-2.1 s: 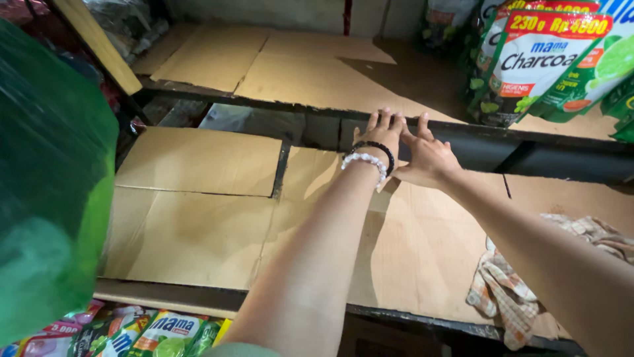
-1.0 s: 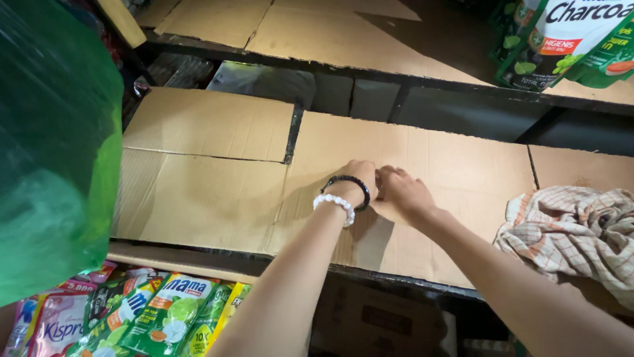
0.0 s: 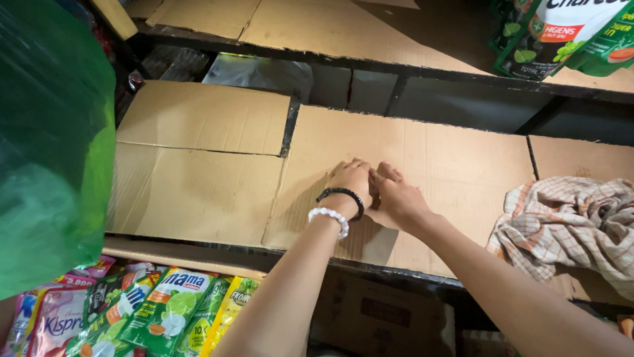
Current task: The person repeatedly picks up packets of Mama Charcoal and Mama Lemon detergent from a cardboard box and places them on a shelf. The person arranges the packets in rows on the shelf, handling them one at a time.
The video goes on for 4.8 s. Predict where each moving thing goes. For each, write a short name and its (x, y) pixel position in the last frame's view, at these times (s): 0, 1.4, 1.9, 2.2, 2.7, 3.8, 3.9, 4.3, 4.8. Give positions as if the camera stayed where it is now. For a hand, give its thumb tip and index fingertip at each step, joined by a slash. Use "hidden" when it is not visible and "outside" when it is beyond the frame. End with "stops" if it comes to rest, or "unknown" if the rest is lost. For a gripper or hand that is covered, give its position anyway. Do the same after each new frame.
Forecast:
Mama Charcoal detergent pouch: (111, 294) (111, 294) (111, 294) (111, 294) (111, 294) (111, 294) (111, 294) (109, 303) (67, 306)
left hand: (365, 193)/(368, 174) (279, 234)/(273, 220) (229, 269)/(223, 249) (197, 301)/(185, 283) outside/(128, 349) (91, 335)/(75, 343) (89, 332)/(79, 341) (82, 332)/(80, 330) (46, 322)/(36, 324)
right hand: (366, 212)/(373, 172) (278, 257)/(271, 238) (227, 287)/(215, 257) (192, 326)/(164, 298) outside/(113, 352) outside/(99, 347) outside/(102, 348) outside/(105, 350) (106, 337)/(130, 338)

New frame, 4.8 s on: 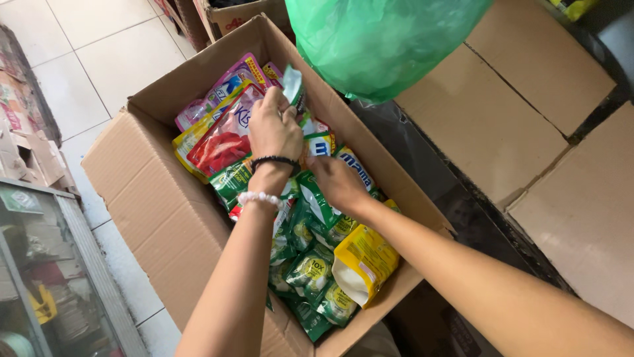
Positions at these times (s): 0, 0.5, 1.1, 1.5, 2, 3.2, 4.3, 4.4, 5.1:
Mama Charcoal detergent pouch: (295, 104) (264, 142) (326, 188) (359, 208) (415, 205) outside outside outside outside
left hand: (289, 109)/(284, 104) (252, 146)/(246, 160) (267, 206)/(301, 193) (326, 193)/(341, 182) (385, 185)/(381, 155) outside outside outside outside
right hand: (311, 161)/(313, 173) (335, 111)/(277, 149) (349, 148)/(322, 146) (382, 155)/(345, 156) (480, 140)/(430, 146) outside outside outside outside

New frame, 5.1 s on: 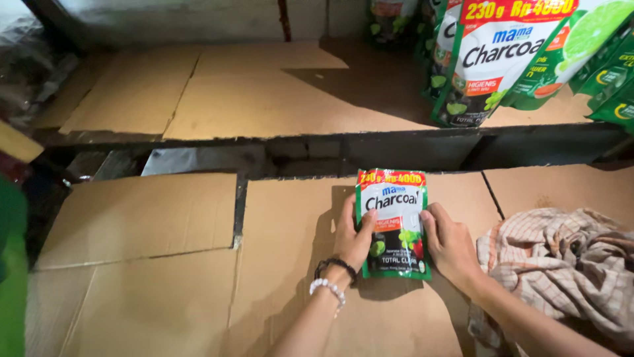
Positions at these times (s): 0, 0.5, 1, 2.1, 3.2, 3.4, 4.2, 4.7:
Mama Charcoal detergent pouch: (393, 225) (390, 209) (389, 204) (384, 87) (386, 27) (386, 26) (398, 24) (400, 26)
left hand: (375, 211)/(365, 195) (372, 199)/(365, 184) (373, 196)/(363, 178) (354, 69)/(351, 64) (355, 28)/(353, 20) (378, 53)/(349, 35) (376, 66)/(366, 54) (375, 69)/(367, 54)
right hand: (424, 213)/(425, 217) (421, 199)/(420, 204) (419, 197)/(417, 203) (421, 77)/(420, 90) (367, 99)/(375, 75) (366, 99)/(379, 75) (376, 93)/(381, 67) (371, 91)/(378, 74)

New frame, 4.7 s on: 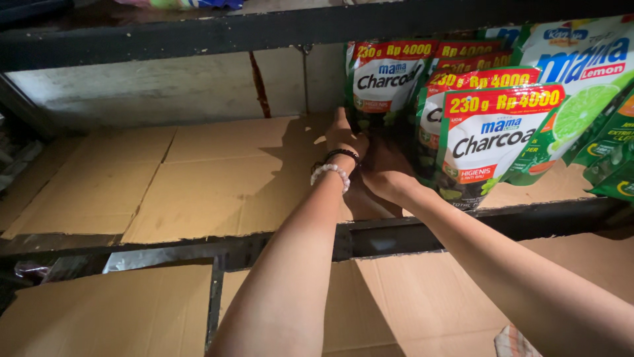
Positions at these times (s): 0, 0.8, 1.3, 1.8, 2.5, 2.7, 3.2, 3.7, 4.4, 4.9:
Mama Charcoal detergent pouch: (386, 85) (389, 87) (381, 98) stops
left hand: (361, 130)/(351, 114) (363, 141)/(355, 132) (366, 149)/(360, 140) (360, 191)/(358, 183) (350, 289)/(337, 229) (349, 309)/(339, 230) (349, 321)/(333, 241) (358, 338)/(337, 247) outside/(303, 302) outside
right hand: (358, 159)/(365, 139) (353, 171)/(364, 138) (361, 186)/(367, 168) (354, 224)/(361, 203) (361, 304)/(357, 230) (353, 315)/(354, 239) (339, 349)/(345, 247) (342, 346)/(342, 251) outside/(316, 298) outside

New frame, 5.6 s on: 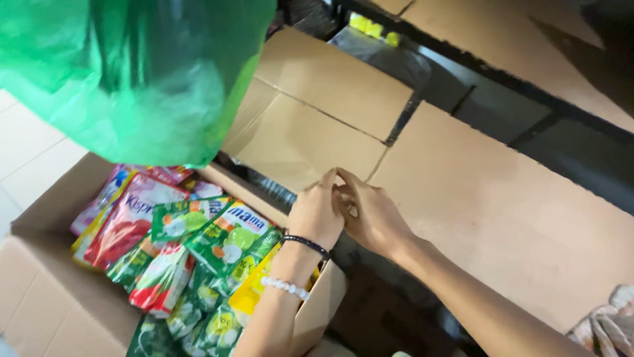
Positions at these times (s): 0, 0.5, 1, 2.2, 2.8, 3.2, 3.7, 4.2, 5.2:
green Mama Lemon detergent pouch: (228, 239) (228, 239) (228, 239) (230, 237) (216, 263) (235, 279) (233, 290) (257, 270) (376, 228)
left hand: (333, 197)/(334, 170) (273, 220)/(269, 197) (232, 248)/(222, 237) (221, 245)/(197, 250) (204, 269)/(195, 277) (219, 303)/(213, 280) (196, 271)/(233, 261) (213, 250)/(252, 241) (341, 185)/(373, 199)
right hand: (338, 204)/(336, 170) (275, 228)/(268, 193) (234, 263)/(228, 236) (236, 255)/(241, 251) (231, 230)/(220, 260) (226, 254)/(220, 262) (221, 241)/(216, 254) (259, 204)/(245, 220) (415, 172)/(385, 184)

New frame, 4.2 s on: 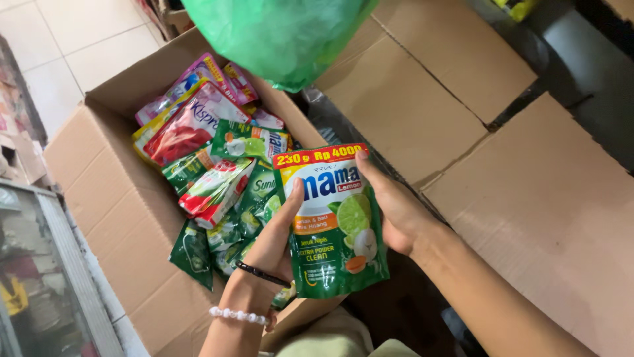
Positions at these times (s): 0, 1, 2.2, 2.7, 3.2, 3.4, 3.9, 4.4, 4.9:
green Mama Lemon detergent pouch: (331, 221) (495, 227) outside outside outside outside outside outside outside
left hand: (297, 185)/(332, 190) (467, 164)/(486, 193) outside outside outside outside outside outside outside
right hand: (361, 154)/(332, 165) (569, 182)/(509, 181) outside outside outside outside outside outside outside

